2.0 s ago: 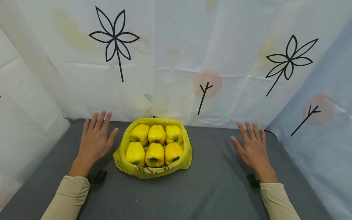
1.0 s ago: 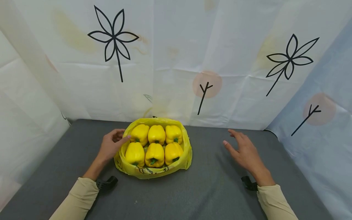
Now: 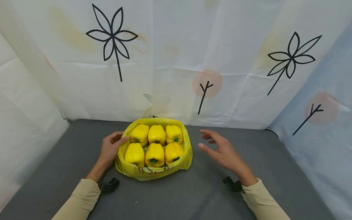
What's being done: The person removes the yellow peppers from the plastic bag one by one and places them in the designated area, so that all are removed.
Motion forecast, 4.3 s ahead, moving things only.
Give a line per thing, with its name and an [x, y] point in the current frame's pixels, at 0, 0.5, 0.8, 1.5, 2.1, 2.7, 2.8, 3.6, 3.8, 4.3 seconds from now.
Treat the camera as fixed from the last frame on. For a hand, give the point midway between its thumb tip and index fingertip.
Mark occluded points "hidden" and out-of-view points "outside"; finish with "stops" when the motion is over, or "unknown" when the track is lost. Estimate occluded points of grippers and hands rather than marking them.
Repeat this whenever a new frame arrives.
yellow bell pepper: [174, 153] [174, 153] [174, 153] [174, 153] [174, 155] [174, 152] [175, 150] [194, 133] [200, 131] [205, 133]
right hand: [199, 139] [175, 142] [171, 147] [173, 151] [172, 154] [173, 152] [174, 150] [194, 131] [200, 129] [205, 129]

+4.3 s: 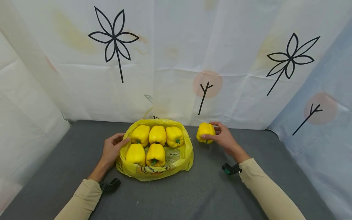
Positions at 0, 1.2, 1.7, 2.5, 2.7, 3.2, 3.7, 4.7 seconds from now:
right hand: [206, 129] [204, 129] [205, 128] [208, 129] [208, 129] [195, 135] [173, 145] [161, 155]

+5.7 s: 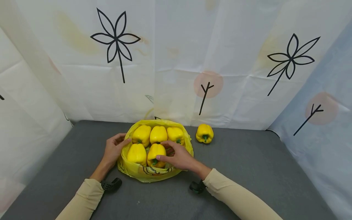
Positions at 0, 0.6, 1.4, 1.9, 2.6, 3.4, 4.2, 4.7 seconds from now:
yellow bell pepper: [157, 155] [156, 156] [159, 153] [169, 146] [195, 137] [221, 131] [223, 134] [222, 135]
right hand: [158, 151] [155, 155] [159, 152] [169, 145] [195, 136] [222, 128] stops

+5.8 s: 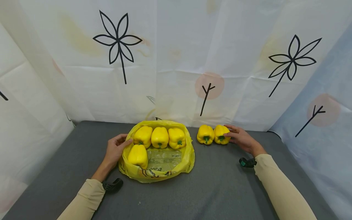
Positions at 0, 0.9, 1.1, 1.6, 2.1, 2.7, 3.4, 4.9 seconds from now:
right hand: [224, 130] [226, 130] [227, 129] [231, 129] [233, 129] [225, 130] [210, 132] [173, 142]

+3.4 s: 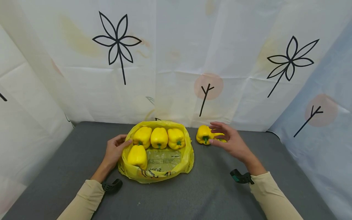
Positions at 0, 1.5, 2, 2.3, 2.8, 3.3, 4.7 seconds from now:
right hand: [209, 133] [172, 142] [161, 145] [153, 145] [145, 146] [141, 150] [136, 154]

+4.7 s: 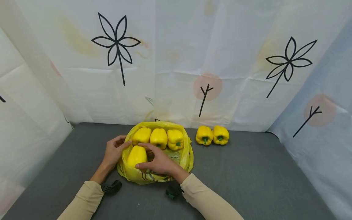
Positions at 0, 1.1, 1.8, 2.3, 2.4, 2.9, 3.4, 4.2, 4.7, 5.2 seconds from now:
yellow bell pepper: [137, 158] [142, 151] [158, 147] [171, 146] [174, 147] [189, 145] [204, 142] [227, 134] [237, 132] [243, 131]
right hand: [136, 155] [143, 146] [159, 144] [173, 143] [176, 143] [192, 141] [208, 138] [232, 129] [242, 126] [248, 125]

